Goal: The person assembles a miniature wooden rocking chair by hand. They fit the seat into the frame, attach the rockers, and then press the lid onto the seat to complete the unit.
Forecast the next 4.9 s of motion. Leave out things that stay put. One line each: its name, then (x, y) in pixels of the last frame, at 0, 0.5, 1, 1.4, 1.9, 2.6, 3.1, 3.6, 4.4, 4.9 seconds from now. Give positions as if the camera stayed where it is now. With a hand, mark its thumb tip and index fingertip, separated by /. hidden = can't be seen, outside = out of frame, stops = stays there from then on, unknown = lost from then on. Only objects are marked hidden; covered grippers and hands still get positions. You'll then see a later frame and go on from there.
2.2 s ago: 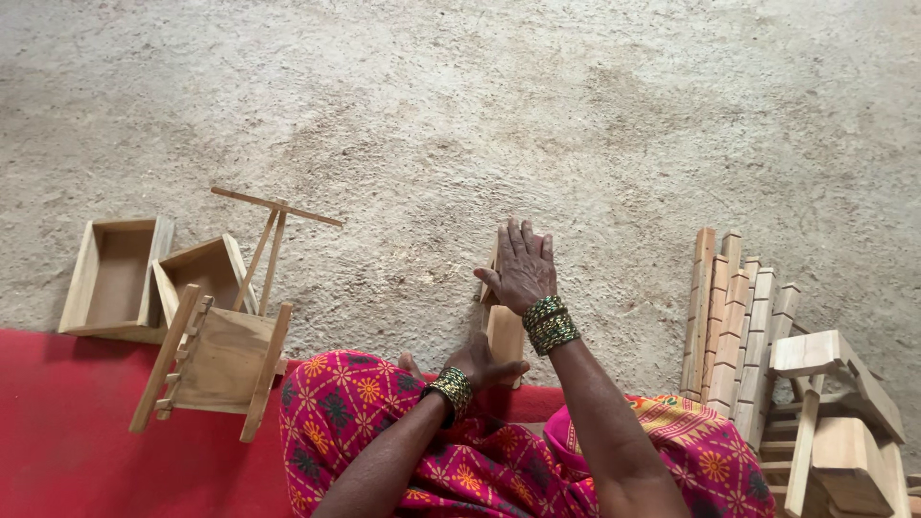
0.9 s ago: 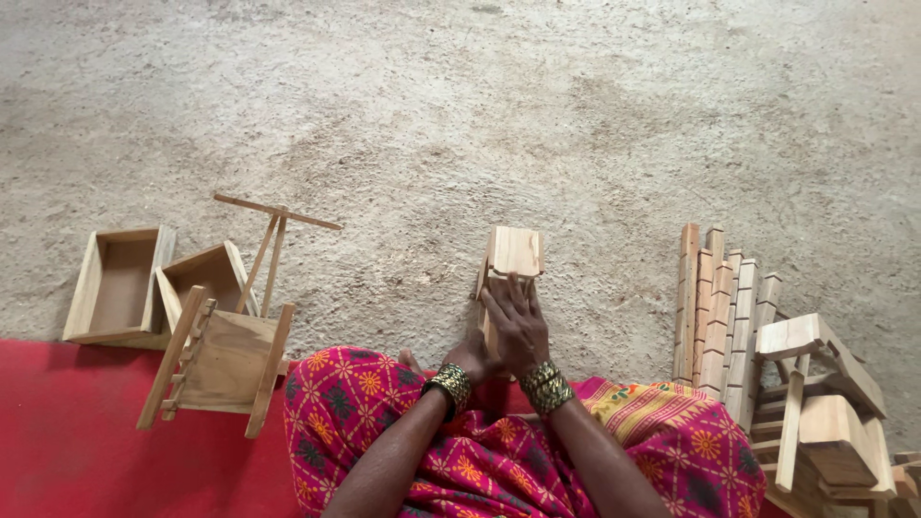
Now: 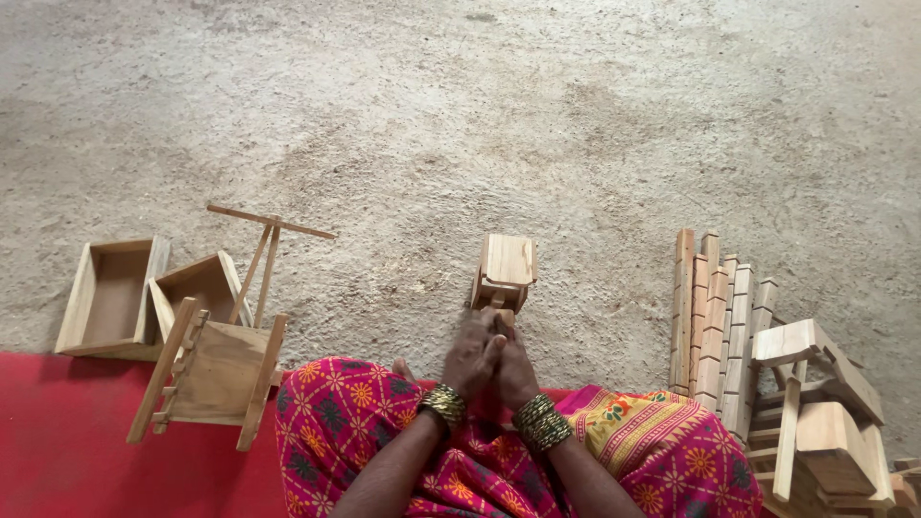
left hand: (498, 335)/(491, 313) (512, 352)/(499, 315) (509, 365)/(503, 320) (529, 364)/(507, 317) (522, 358)/(504, 308) (509, 366)/(501, 320) (508, 350)/(499, 307) (516, 335)/(508, 291) (517, 345)/(505, 310) (513, 322)/(499, 312)
right hand: (486, 342)/(479, 328) (514, 328)/(507, 307) (493, 332)/(489, 314) (524, 356)/(521, 329) (520, 360)/(516, 343) (501, 344)/(510, 320) (501, 338)/(504, 311) (514, 327)/(513, 310) stops

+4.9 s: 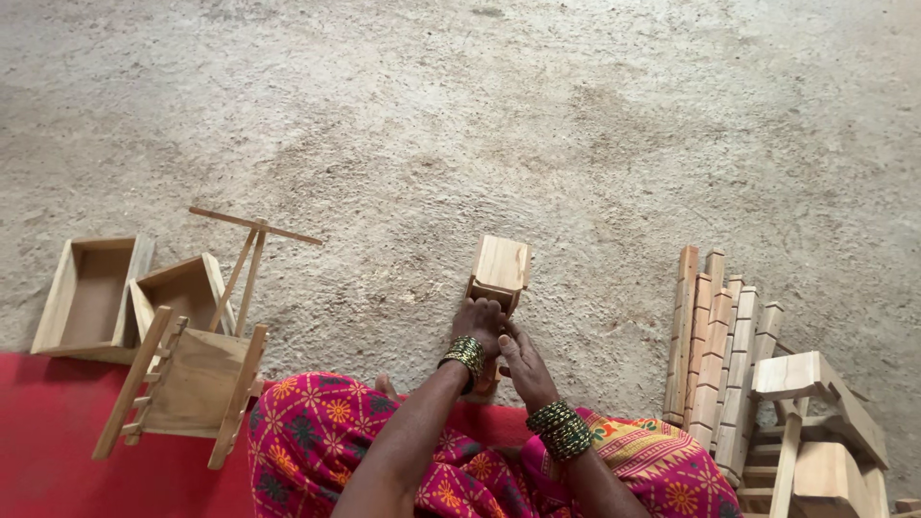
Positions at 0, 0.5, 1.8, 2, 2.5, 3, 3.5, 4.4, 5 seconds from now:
left hand: (508, 329)/(495, 319) (502, 380)/(489, 332) (544, 284)/(516, 234) (539, 299)/(510, 245) (540, 310)/(513, 250) (546, 277)/(518, 230) (519, 286)/(520, 263) (548, 271)/(530, 231) (505, 237)/(478, 238)
right hand: (506, 337)/(506, 318) (514, 333)/(511, 320) (523, 327)/(519, 315) (518, 331)/(513, 319) (487, 353)/(491, 333) (477, 364)/(489, 326) stops

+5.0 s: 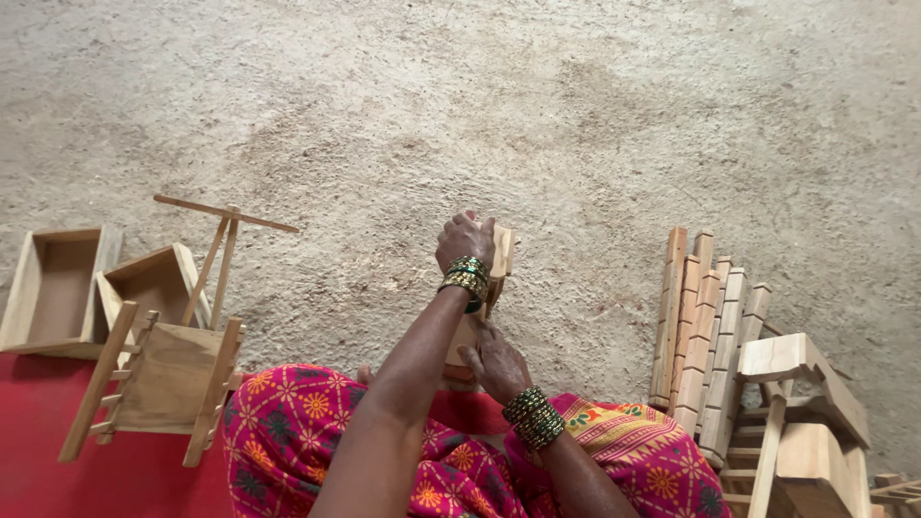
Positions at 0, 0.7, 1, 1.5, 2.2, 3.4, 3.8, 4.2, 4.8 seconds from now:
piece of red sandpaper: hidden (484, 252) (493, 238) (490, 252) (485, 252) (496, 228) (494, 232) (490, 248) (472, 336)
left hand: (492, 220)/(465, 221) (508, 272)/(488, 239) (531, 273)/(503, 222) (517, 301)/(499, 235) (427, 249)/(422, 265) (529, 283)/(505, 217) (505, 279)/(501, 226) (494, 274)/(497, 245) (482, 360)/(478, 329)
right hand: (462, 349)/(474, 313) (467, 346)/(476, 317) (466, 345)/(478, 310) (473, 351)/(479, 320) (462, 346)/(471, 312) (467, 344)/(479, 310) (469, 343)/(483, 312) (467, 342)/(485, 310) (501, 318)/(505, 300)

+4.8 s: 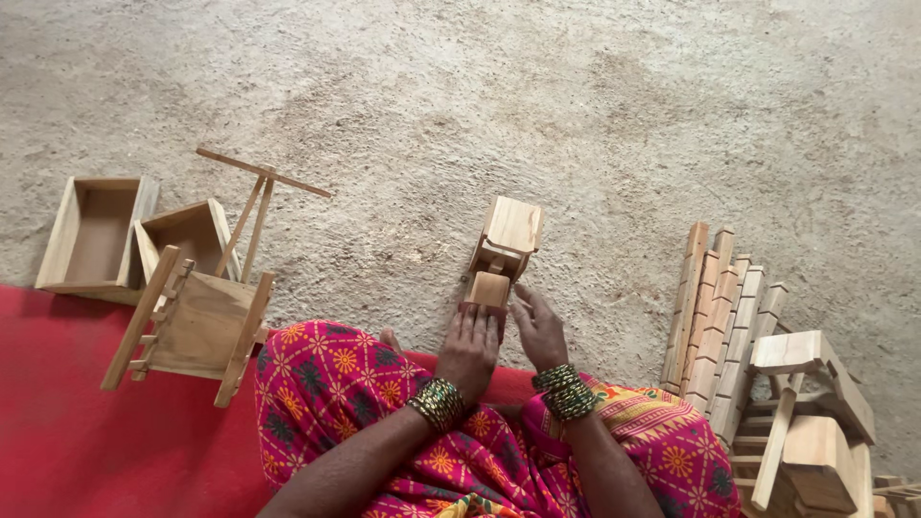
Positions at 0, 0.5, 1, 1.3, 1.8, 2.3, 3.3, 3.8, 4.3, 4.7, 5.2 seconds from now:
wooden toy tractor: (499, 265) (502, 264) (501, 264) (501, 264) (503, 264) (504, 263) (498, 233) stops
piece of red sandpaper: (484, 318) (491, 302) (498, 281) (491, 312) (495, 307) (501, 308) (500, 262) (500, 262) (484, 250) (481, 242) (488, 265)
left hand: (492, 341)/(491, 311) (508, 355)/(500, 291) (504, 326)/(509, 275) (492, 346)/(501, 309) (495, 337)/(504, 302) (499, 338)/(509, 304) (498, 306)/(505, 253) (502, 304)/(508, 251) (512, 294)/(474, 235) (514, 278)/(482, 256) (508, 285)/(482, 249)
right hand: (515, 302)/(520, 285) (524, 300)/(524, 286) (523, 299)/(522, 289) (521, 301)/(521, 288) (519, 270)/(541, 248) (530, 235)/(534, 234) (530, 293)/(532, 280) (518, 295)/(523, 275) (519, 295)/(517, 283) stops

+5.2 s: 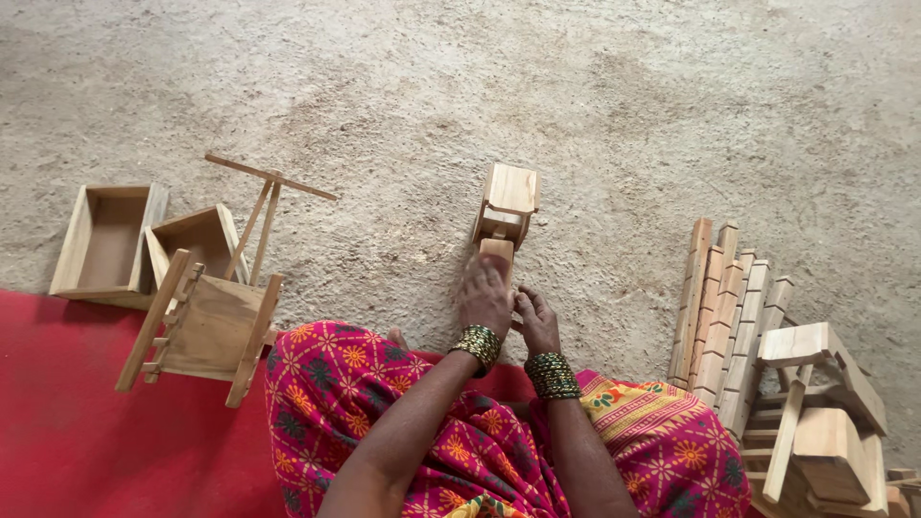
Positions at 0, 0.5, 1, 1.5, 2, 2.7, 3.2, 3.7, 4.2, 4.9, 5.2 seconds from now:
piece of red sandpaper: (492, 266) hidden hidden hidden hidden hidden hidden hidden (489, 282) (486, 297) (497, 271)
left hand: (513, 285)/(486, 250) (507, 307)/(506, 286) (514, 296)/(513, 289) (507, 301)/(498, 283) (508, 291)/(501, 285) (535, 290)/(513, 235) (512, 311)/(504, 251) (512, 294)/(500, 240) (499, 308)/(497, 274) (495, 321)/(499, 293) (498, 280)/(504, 253)
right hand: (521, 292)/(516, 282) (546, 290)/(537, 285) (545, 290)/(538, 284) (539, 290)/(533, 284) (539, 293)/(533, 286) (540, 294)/(529, 291) (539, 295)/(529, 290) (537, 295)/(528, 290) stops

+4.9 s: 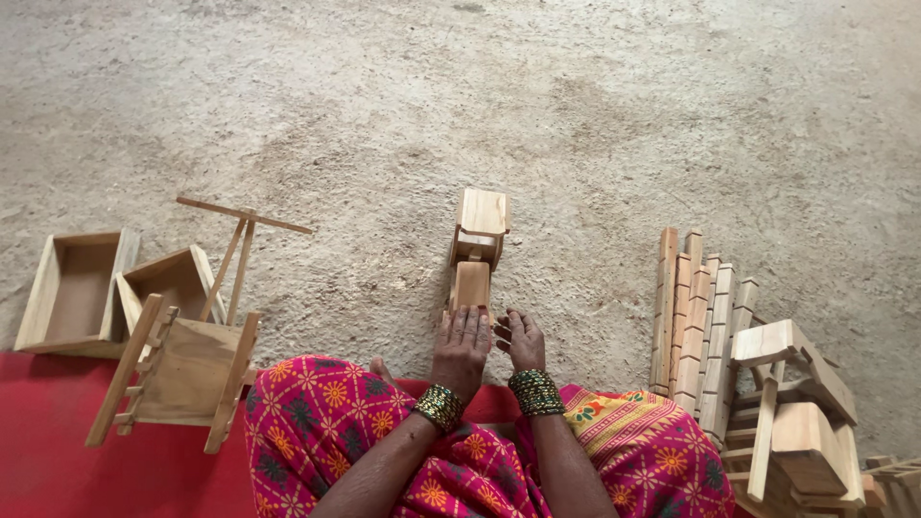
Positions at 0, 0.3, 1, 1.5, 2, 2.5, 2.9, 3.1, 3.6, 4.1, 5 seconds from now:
piece of red sandpaper: (469, 318) (477, 292) (481, 210) (484, 212) (482, 207) (476, 220) hidden hidden hidden (470, 302) hidden
left hand: (479, 342)/(481, 313) (479, 301)/(482, 274) (522, 251)/(491, 196) (521, 261)/(494, 199) (520, 261)/(493, 197) (490, 234)/(486, 209) (485, 307)/(483, 282) (485, 342)/(481, 311) (507, 303)/(484, 257) (494, 337)/(475, 293) (503, 300)/(479, 262)

